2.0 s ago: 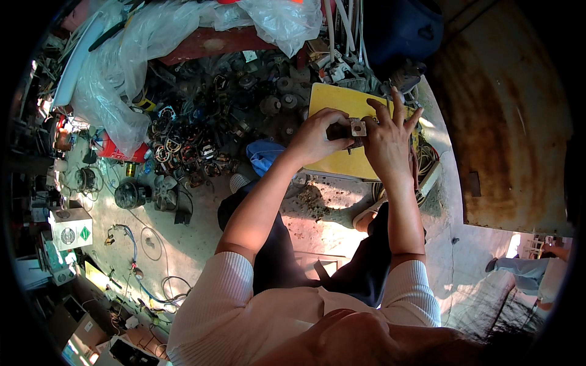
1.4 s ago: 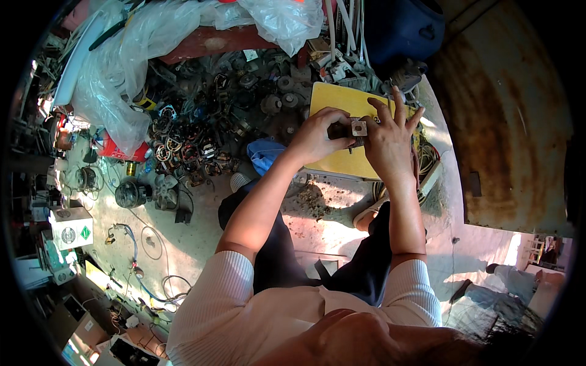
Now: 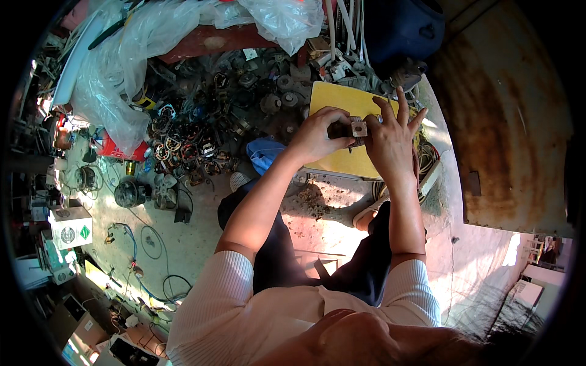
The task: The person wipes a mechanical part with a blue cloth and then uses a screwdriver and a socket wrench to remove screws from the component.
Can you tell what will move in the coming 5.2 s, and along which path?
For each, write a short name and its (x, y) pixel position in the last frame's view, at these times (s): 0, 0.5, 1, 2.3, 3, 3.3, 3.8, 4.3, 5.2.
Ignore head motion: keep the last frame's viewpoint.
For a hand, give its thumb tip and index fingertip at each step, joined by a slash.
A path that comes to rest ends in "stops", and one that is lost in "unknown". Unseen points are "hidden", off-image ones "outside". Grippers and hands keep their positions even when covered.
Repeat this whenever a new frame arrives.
bent metal bracket: (360, 129) (360, 129) (361, 130) (368, 128) (368, 128) (363, 128) (376, 125) (318, 220) hidden
left hand: (349, 143)/(346, 124) (350, 144)/(347, 125) (351, 144)/(347, 125) (348, 140)/(342, 124) (345, 139)/(341, 123) (344, 138)/(342, 122) (347, 141)/(342, 115) (314, 95)/(314, 92) (313, 91)/(310, 79)
right hand: (372, 129)/(369, 126) (370, 129)/(368, 125) (371, 129)/(368, 125) (392, 116)/(393, 110) (381, 142)/(386, 131) (381, 134)/(381, 130) (401, 119)/(394, 120) (334, 215)/(332, 214) (328, 213)/(322, 208)

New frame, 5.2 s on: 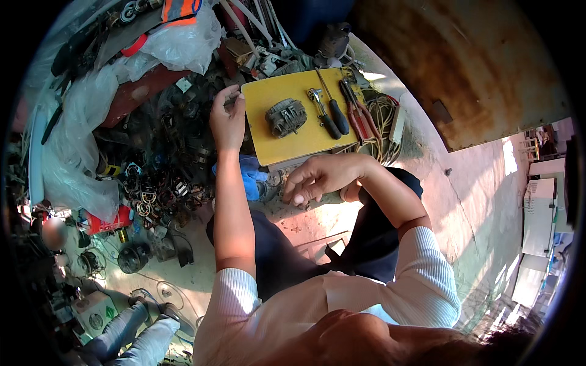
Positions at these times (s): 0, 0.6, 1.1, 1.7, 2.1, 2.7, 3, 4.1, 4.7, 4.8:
ratchet socket wrench with black handle: (324, 113) (324, 113) (325, 99) (319, 95) (321, 99) (328, 87) (328, 83) (309, 87) (306, 78) (296, 78)
left hand: (240, 96)/(234, 86) (225, 99)/(216, 88) (256, 94)/(251, 101) (281, 134)/(261, 110) (289, 140)/(267, 97) (287, 141)/(269, 101) (286, 141)/(268, 103) (290, 140)/(272, 102) (295, 137)/(283, 101) (292, 137)/(279, 101)
right hand: (297, 199)/(291, 197) (330, 105)/(330, 103) (321, 106)/(329, 105) (312, 103)/(312, 101) (314, 110)/(313, 102) (320, 100)/(319, 82) (321, 95)/(316, 80) (300, 94)/(302, 97) (311, 89)/(313, 89) (306, 89)/(307, 90)

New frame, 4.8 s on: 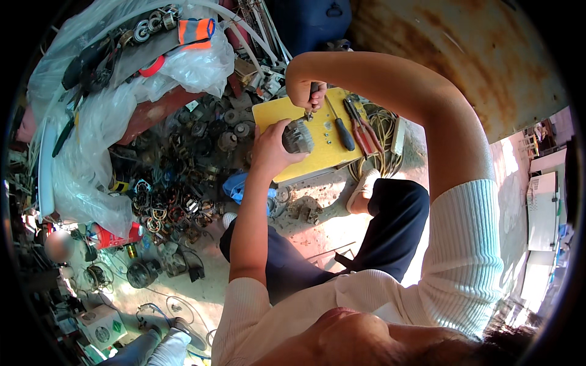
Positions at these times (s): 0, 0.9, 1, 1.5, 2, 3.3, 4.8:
ratchet socket wrench with black handle: (312, 101) (309, 120) (308, 120) (309, 123) (311, 125) (314, 107) (331, 122)
right hand: (318, 109)/(319, 109) (325, 125)/(324, 122) (325, 125)/(323, 122) (327, 132)/(323, 127) (319, 145)/(316, 120) (309, 107)/(317, 106) (326, 113)/(335, 123)

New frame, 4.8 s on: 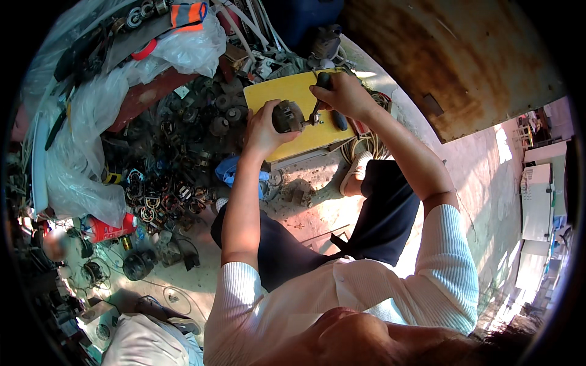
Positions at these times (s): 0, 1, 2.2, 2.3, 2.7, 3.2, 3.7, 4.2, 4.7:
ratchet socket wrench with black handle: (319, 101) (312, 102) (317, 112) (314, 115) (313, 117) (316, 118) stops
right hand: (313, 91)/(323, 101) (296, 86)/(308, 95) (327, 109)/(326, 113) (328, 113)/(331, 119) (321, 121)/(325, 125) (332, 132)/(325, 128) (332, 138)/(326, 129) (330, 140)/(324, 128) (326, 138)/(325, 129)

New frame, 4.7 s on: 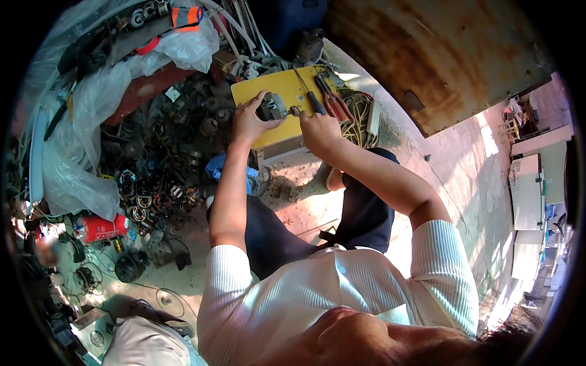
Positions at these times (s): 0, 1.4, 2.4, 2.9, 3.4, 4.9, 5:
left hand: (281, 120)/(265, 91) (280, 120)/(262, 91) (281, 120)/(264, 90) (280, 119)/(261, 89) (282, 121)/(265, 91) (269, 95)/(251, 86) (269, 96)/(251, 84)
right hand: (310, 128)/(309, 120) (307, 130)/(304, 114) (316, 125)/(307, 113) (304, 131)/(302, 114) (304, 102)/(310, 105) (305, 122)/(303, 114) (304, 121)/(303, 113)

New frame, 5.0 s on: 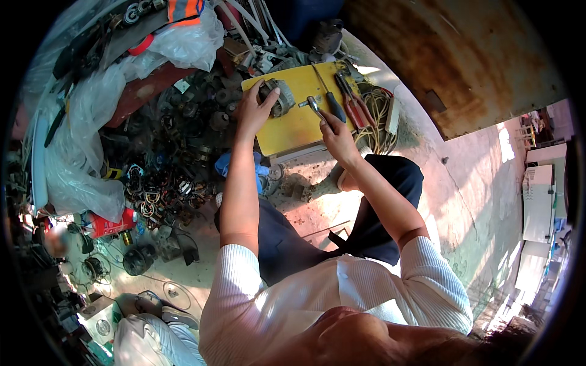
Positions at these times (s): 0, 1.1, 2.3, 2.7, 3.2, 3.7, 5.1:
small grey electric motor: (277, 97) (281, 105) (283, 106) (281, 106) (278, 104) (282, 114) (280, 114)
ratchet socket wrench with black handle: (319, 113) (306, 103) (310, 108) (307, 108) (306, 106) (302, 105) (307, 113)
left hand: (282, 95)/(262, 80) (292, 120)/(273, 88) (293, 121)/(274, 89) (290, 121)/(274, 88) (290, 111)/(271, 87) (298, 81)/(286, 79) (287, 87)/(283, 89)
right hand: (320, 123)/(319, 114) (325, 114)/(325, 114) (339, 120)/(338, 121) (324, 124)/(323, 122) (334, 121)/(327, 118) (323, 119)/(317, 114) (312, 129)/(311, 106)

